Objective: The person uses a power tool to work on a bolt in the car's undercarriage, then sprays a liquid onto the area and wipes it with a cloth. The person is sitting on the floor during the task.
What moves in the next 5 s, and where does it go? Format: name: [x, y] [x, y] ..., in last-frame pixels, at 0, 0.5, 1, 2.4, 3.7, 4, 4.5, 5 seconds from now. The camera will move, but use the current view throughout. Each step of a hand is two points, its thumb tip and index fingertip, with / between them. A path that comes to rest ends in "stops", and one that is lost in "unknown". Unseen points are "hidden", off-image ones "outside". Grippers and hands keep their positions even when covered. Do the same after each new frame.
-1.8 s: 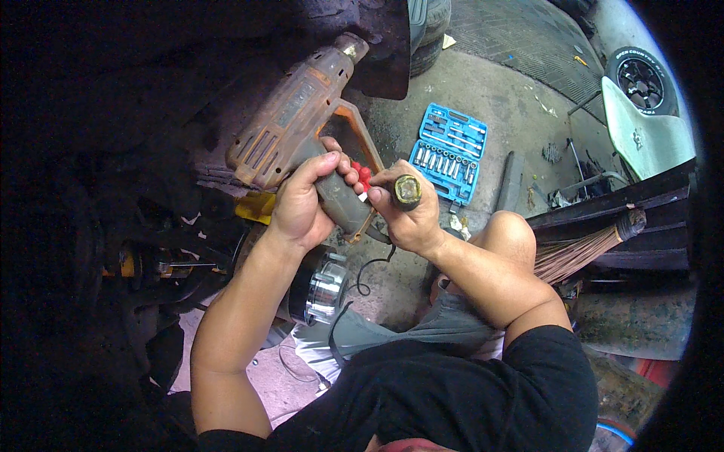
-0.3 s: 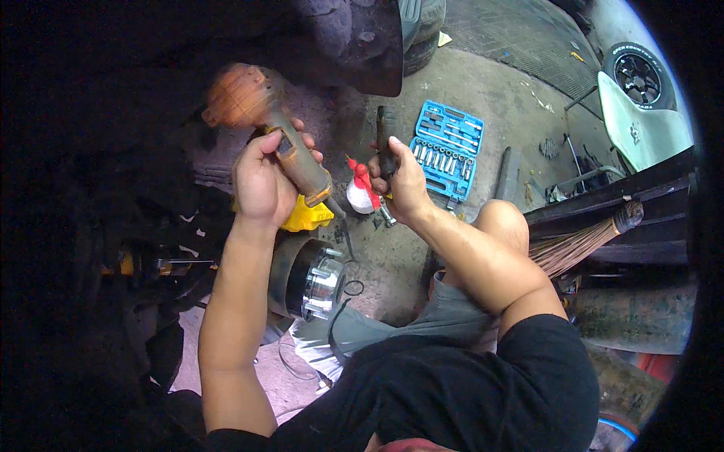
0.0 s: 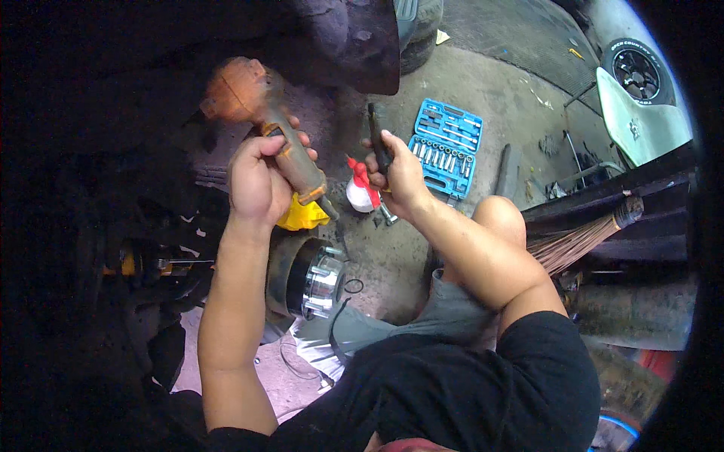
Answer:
orange and gray corded heat gun: [262, 112] [240, 106] [249, 109] [241, 126] [231, 130] [232, 122] [240, 118] [240, 116]
black and yellow handled screwdriver: [378, 138] [336, 69] [349, 71] hidden hidden [314, 94] [338, 78] [355, 71]
left hand: [270, 138]/[290, 121] [247, 125]/[265, 114] [258, 128]/[278, 118] [250, 147]/[268, 134] [241, 144]/[258, 133] [243, 136]/[261, 126] [244, 135]/[263, 123] [246, 137]/[267, 125]
right hand: [385, 134]/[367, 145] [334, 75]/[326, 97] [347, 72]/[336, 84] [341, 71]/[325, 87] [335, 69]/[314, 82] [320, 82]/[306, 97] [326, 81]/[337, 86] [346, 75]/[349, 85]

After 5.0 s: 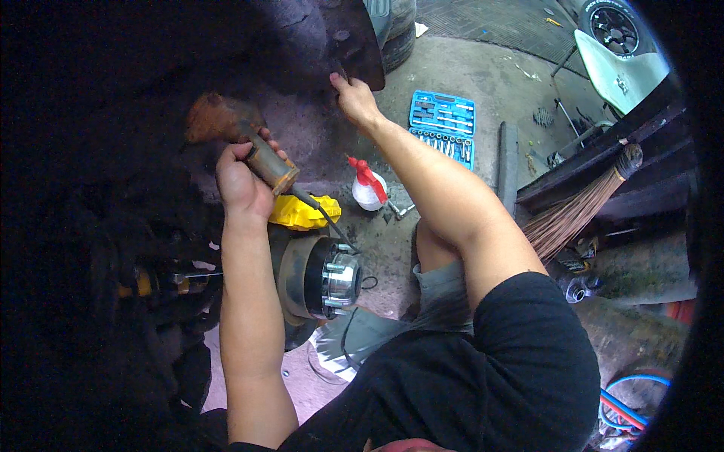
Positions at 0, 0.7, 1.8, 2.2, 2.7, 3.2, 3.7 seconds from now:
orange and gray corded heat gun: [236, 128] [238, 132] [229, 139] [229, 140] stops
black and yellow handled screwdriver: [340, 72] [332, 133] [332, 98] [300, 79] [297, 68] [308, 76] [316, 90]
left hand: [245, 146]/[264, 133] [244, 144]/[262, 130] [240, 145]/[252, 135] stops
right hand: [333, 77]/[338, 86] [342, 150]/[350, 140] [329, 107]/[338, 97] [295, 93]/[307, 73] [286, 81]/[303, 63] [292, 87]/[310, 68] [307, 100]/[323, 84]

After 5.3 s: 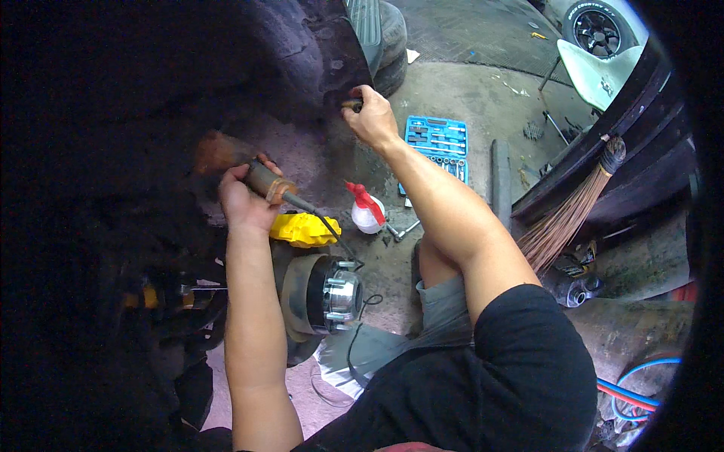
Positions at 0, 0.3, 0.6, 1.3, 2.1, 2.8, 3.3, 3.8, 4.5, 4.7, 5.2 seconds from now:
orange and gray corded heat gun: [235, 162] [235, 160] [236, 160] [235, 160] [236, 158] [237, 156] [239, 157] [241, 158] [223, 150] [213, 164] [211, 159]
black and yellow handled screwdriver: [351, 105] [353, 97] [349, 96] [352, 89] [356, 93] [357, 89] [349, 83] [392, 69] [409, 285] [406, 298] [402, 302]
left hand: [243, 168]/[257, 156] [245, 167]/[258, 156] [246, 168]/[258, 158] [246, 166]/[260, 157] [248, 166]/[261, 156] [248, 164]/[261, 153] [250, 164]/[262, 155] [249, 165]/[265, 156] [231, 160]/[242, 156] [228, 164]/[238, 161] [234, 157]/[242, 158]
right hand: [347, 108]/[355, 94] [346, 101]/[357, 86] [342, 99]/[353, 83] [345, 93]/[357, 75] [349, 96]/[361, 79] [350, 94]/[361, 75] [345, 90]/[354, 71] [389, 83]/[404, 73] [411, 287]/[412, 281] [404, 303]/[412, 296] [414, 302]/[410, 298]

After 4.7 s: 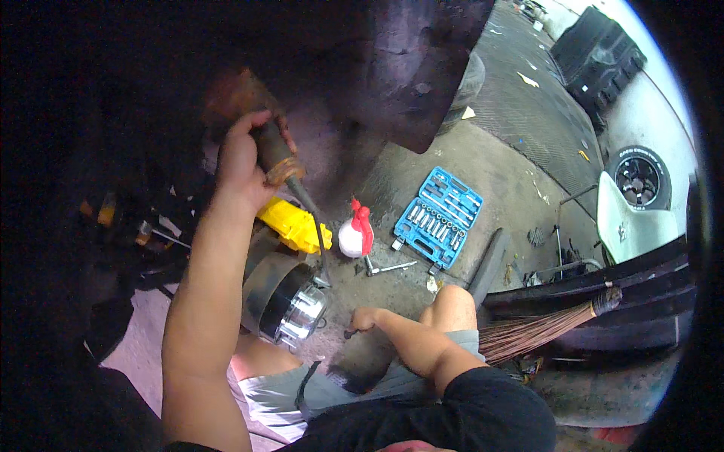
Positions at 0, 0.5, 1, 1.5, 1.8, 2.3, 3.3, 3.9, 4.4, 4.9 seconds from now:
left hand: [265, 117]/[276, 120] [277, 114]/[283, 119] stops

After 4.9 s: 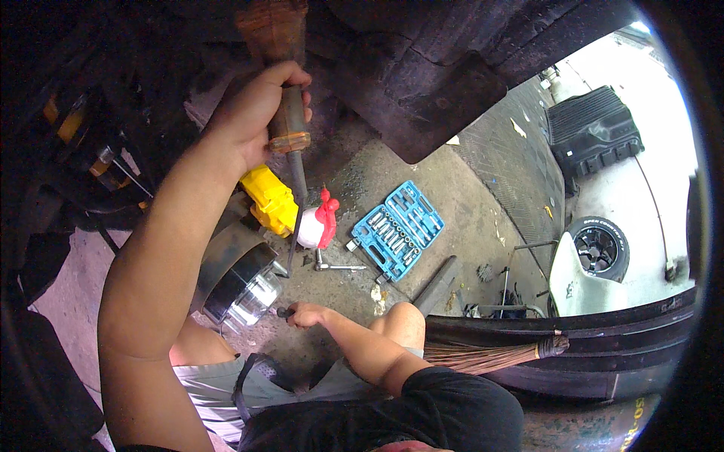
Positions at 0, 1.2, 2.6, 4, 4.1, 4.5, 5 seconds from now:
orange and gray corded heat gun: [279, 47] [336, 114] [309, 63] [307, 61] [309, 60] [310, 59] [303, 54]
left hand: [302, 74]/[308, 83] [338, 75]/[336, 90] [321, 93]/[323, 100] [313, 97]/[322, 101] [314, 96]/[323, 100] [314, 96]/[321, 98] [315, 86]/[319, 95]

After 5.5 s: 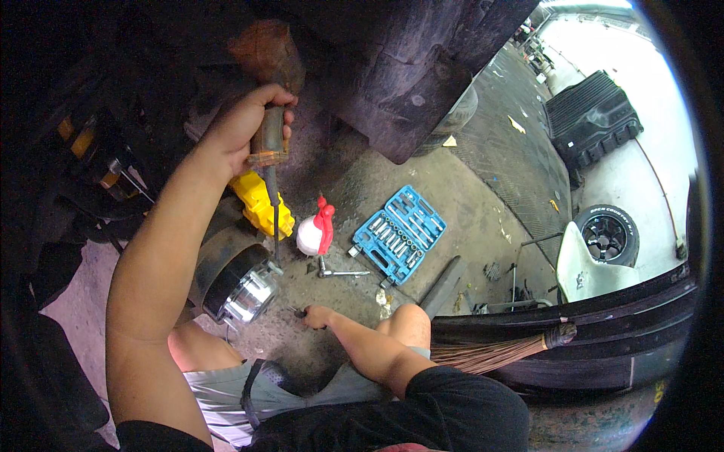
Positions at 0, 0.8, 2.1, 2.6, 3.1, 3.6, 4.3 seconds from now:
orange and gray corded heat gun: [271, 71] [271, 71] [268, 72] [269, 71] [266, 75] [285, 135] [138, 362]
black and yellow handled screwdriver: [302, 313] [297, 313] [294, 313] [295, 312] [294, 314] [311, 302] [308, 280]
left hand: [287, 95]/[290, 103] [286, 97]/[290, 104] [283, 101]/[286, 106] [283, 100]/[286, 104] [283, 96]/[287, 104] [298, 93]/[300, 108] [197, 427]/[173, 369]
right hand: [303, 323]/[307, 320] [298, 321]/[303, 320] [295, 323]/[301, 321] [295, 321]/[300, 319] [300, 323]/[305, 324] [315, 314]/[318, 312] [307, 290]/[313, 292]

